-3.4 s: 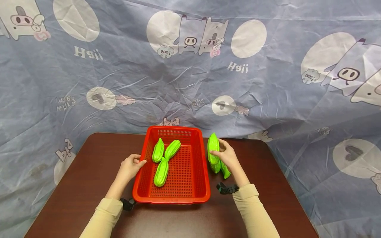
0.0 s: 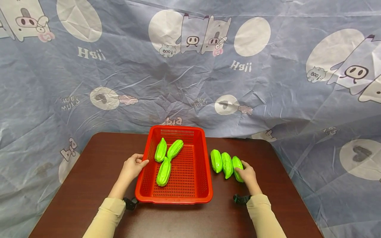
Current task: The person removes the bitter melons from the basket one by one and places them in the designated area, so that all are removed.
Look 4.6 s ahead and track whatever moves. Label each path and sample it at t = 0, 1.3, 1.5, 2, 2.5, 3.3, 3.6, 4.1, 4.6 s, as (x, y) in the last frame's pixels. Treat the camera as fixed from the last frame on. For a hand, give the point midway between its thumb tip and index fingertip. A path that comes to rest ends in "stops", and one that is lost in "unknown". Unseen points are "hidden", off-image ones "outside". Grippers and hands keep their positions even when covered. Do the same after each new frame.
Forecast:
right hand: (244, 165) (242, 156) (239, 150) (227, 141) (216, 137) (193, 139) (186, 141) (177, 147) (172, 151)

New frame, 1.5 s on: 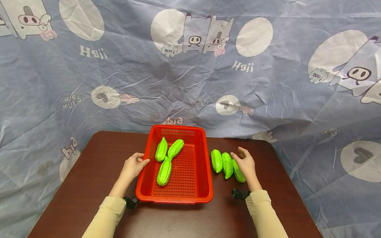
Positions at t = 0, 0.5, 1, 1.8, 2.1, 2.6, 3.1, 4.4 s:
right hand: (240, 150) (228, 141) (217, 137) (194, 139) (187, 141) (178, 146) (173, 151) (169, 164)

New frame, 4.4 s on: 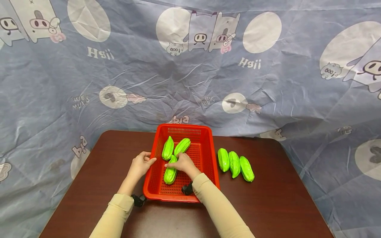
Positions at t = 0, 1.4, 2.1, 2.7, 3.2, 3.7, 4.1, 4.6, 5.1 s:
green bitter melon: (171, 171) (173, 170) (181, 155) (196, 146) (206, 143) (217, 143) (223, 148) (227, 159) (228, 172)
right hand: (175, 163) (175, 163) (183, 147) (199, 138) (211, 136) (222, 136) (228, 141) (231, 151) (232, 164)

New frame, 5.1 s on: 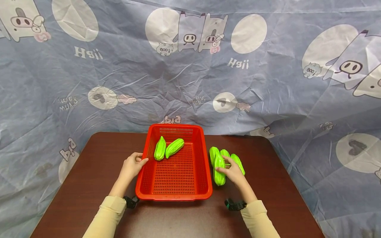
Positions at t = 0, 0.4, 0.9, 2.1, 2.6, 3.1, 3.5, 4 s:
green bitter melon: (219, 170) (220, 180) (220, 185) (220, 185) (222, 185) stops
right hand: (223, 162) (222, 172) (222, 178) (222, 179) (225, 178) (227, 176) (231, 168) (227, 152)

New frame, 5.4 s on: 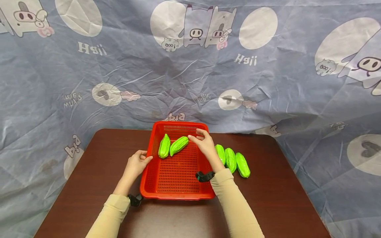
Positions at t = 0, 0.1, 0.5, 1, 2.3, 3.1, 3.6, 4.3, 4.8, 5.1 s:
green bitter melon: (179, 145) (179, 145) (179, 145) (179, 145) (178, 145) (178, 146) (178, 146) (180, 146) (181, 141) (182, 138)
right hand: (197, 133) (195, 133) (189, 136) (186, 139) (181, 144) (182, 145) (182, 145) (184, 145) (186, 141) (187, 138)

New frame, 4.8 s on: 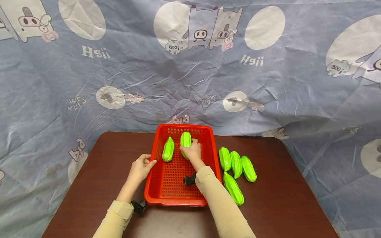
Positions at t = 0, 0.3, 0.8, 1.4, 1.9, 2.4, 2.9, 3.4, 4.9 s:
green bitter melon: (186, 144) (187, 141) (192, 137) (203, 135) (211, 137) (220, 142) (231, 148) (240, 156) (250, 183)
right hand: (190, 144) (191, 141) (196, 136) (208, 134) (216, 136) (225, 140) (237, 147) (246, 155) (256, 183)

